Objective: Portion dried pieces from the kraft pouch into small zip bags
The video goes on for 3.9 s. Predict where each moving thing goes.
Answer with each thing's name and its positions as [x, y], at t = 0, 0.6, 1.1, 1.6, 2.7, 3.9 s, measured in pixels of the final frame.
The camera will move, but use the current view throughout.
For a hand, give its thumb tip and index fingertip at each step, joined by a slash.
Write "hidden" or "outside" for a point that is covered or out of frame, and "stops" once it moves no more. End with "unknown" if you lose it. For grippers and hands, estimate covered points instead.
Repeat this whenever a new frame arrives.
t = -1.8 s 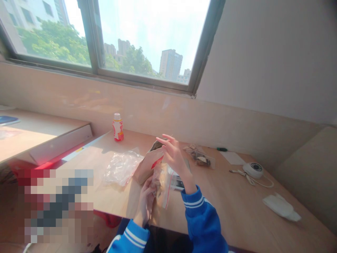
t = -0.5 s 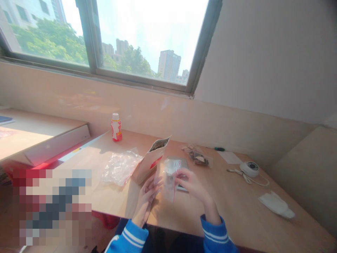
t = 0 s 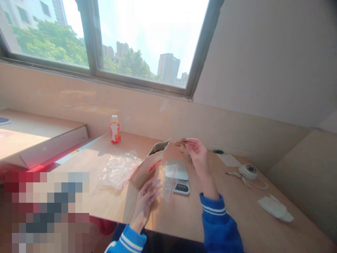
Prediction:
small clear zip bag: [166, 183] [163, 183] [164, 187] [124, 177] [123, 171] [122, 169]
bunch of dried pieces: [182, 143] [163, 152] hidden hidden hidden hidden
left hand: [157, 188]/[154, 179] [155, 187]/[156, 179] [156, 188]/[156, 179] [107, 173]/[107, 162] [127, 171]/[125, 161] unknown
right hand: [185, 144]/[185, 142] [169, 146]/[163, 148] [161, 156]/[160, 149] [163, 158]/[162, 147] [162, 160]/[169, 144] [141, 184]/[151, 168]

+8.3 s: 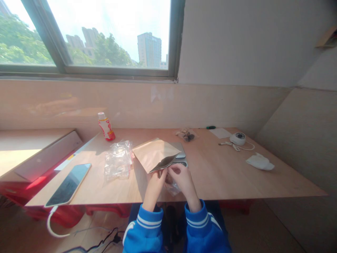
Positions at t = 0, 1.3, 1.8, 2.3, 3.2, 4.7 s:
kraft paper pouch with red label: [157, 155] [157, 153] [157, 154] [155, 152] [150, 153] [147, 154]
small clear zip bag: [172, 182] [174, 171] [174, 172] [169, 180] [167, 170] [165, 170]
bunch of dark dried slices: hidden hidden hidden hidden [164, 162] [162, 128]
left hand: [166, 171]/[167, 171] [160, 168]/[161, 172] [162, 169]/[164, 165] [157, 166]/[158, 160] [151, 162]/[159, 158] [149, 163]/[156, 159]
right hand: [169, 168]/[168, 170] [186, 159]/[185, 160] [183, 159]/[184, 162] [171, 165]/[168, 157] [169, 157]/[164, 159] [164, 128]/[165, 126]

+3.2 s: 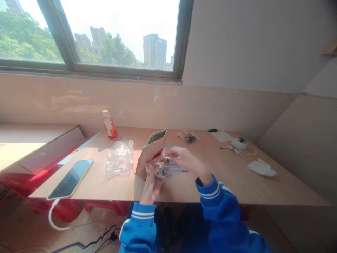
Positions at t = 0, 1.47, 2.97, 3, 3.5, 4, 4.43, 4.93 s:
small clear zip bag: [167, 170] [166, 170] [164, 171] [164, 171] [163, 166] [157, 166] [159, 167] [166, 167]
bunch of dark dried slices: [165, 162] [165, 128] hidden hidden hidden hidden hidden hidden
bunch of tan and dark dried slices: hidden hidden [154, 174] [154, 174] [156, 170] [159, 168] [162, 166] [166, 136]
right hand: [170, 157]/[165, 159] [167, 128]/[168, 126] [162, 157]/[160, 160] [162, 155]/[160, 159] [161, 152]/[162, 153] unknown

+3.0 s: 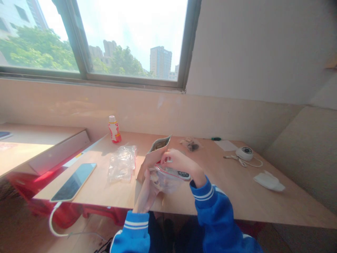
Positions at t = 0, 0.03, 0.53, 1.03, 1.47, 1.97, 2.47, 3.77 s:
small clear zip bag: [166, 179] [166, 179] [165, 174] [159, 173] [161, 175] [168, 175] [164, 178] [154, 171]
bunch of tan and dark dried slices: [156, 182] [156, 182] [158, 177] [161, 175] [164, 173] [170, 144] [154, 137] [155, 144]
left hand: [149, 169]/[160, 165] [150, 169]/[160, 165] [151, 168]/[158, 162] [153, 168]/[160, 163] [152, 167]/[161, 163] [150, 168]/[159, 162] [149, 168]/[159, 161] [157, 176]/[157, 162]
right hand: [164, 164]/[162, 167] [164, 162]/[163, 166] [164, 159]/[164, 160] unknown

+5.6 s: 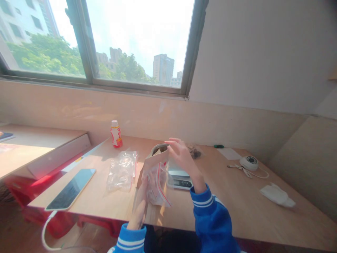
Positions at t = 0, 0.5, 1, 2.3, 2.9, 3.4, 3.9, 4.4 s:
kraft paper pouch with red label: [154, 164] [156, 163] [156, 169] [157, 170] [159, 170] [160, 173] [157, 169] [153, 164]
small clear zip bag: hidden [164, 184] [174, 187] [182, 187] [101, 178] [124, 169] stops
bunch of tan and dark dried slices: hidden [159, 154] [161, 157] [160, 158] [161, 161] [162, 161] [162, 160] [156, 152]
right hand: [169, 146]/[164, 143] [169, 184]/[168, 170] [182, 180]/[181, 178] [194, 177]/[190, 181] [189, 181]/[183, 184] [171, 183]/[167, 175] [189, 155]/[189, 149] [199, 153]/[198, 155]

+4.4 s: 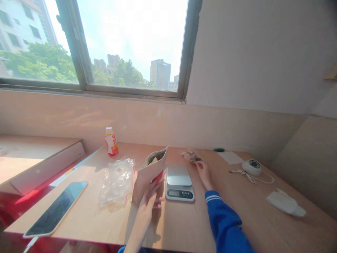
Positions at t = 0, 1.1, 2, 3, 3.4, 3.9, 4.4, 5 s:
kraft paper pouch with red label: [151, 174] hidden [156, 184] [152, 177] [151, 174] [154, 185] [151, 179] hidden
small zip bag of dark dried pieces: [195, 160] [185, 217] [176, 205] [166, 202] [175, 201] [180, 198] [172, 201] [170, 207]
bunch of tan and dark dried slices: [153, 162] hidden hidden hidden hidden [162, 170] [156, 164] hidden
right hand: [200, 160]/[199, 162] [196, 201]/[192, 212] [193, 195]/[188, 208] [169, 201]/[169, 208] [187, 193]/[188, 198] [197, 189]/[195, 192] [184, 190]/[185, 189] [170, 204]/[171, 189]

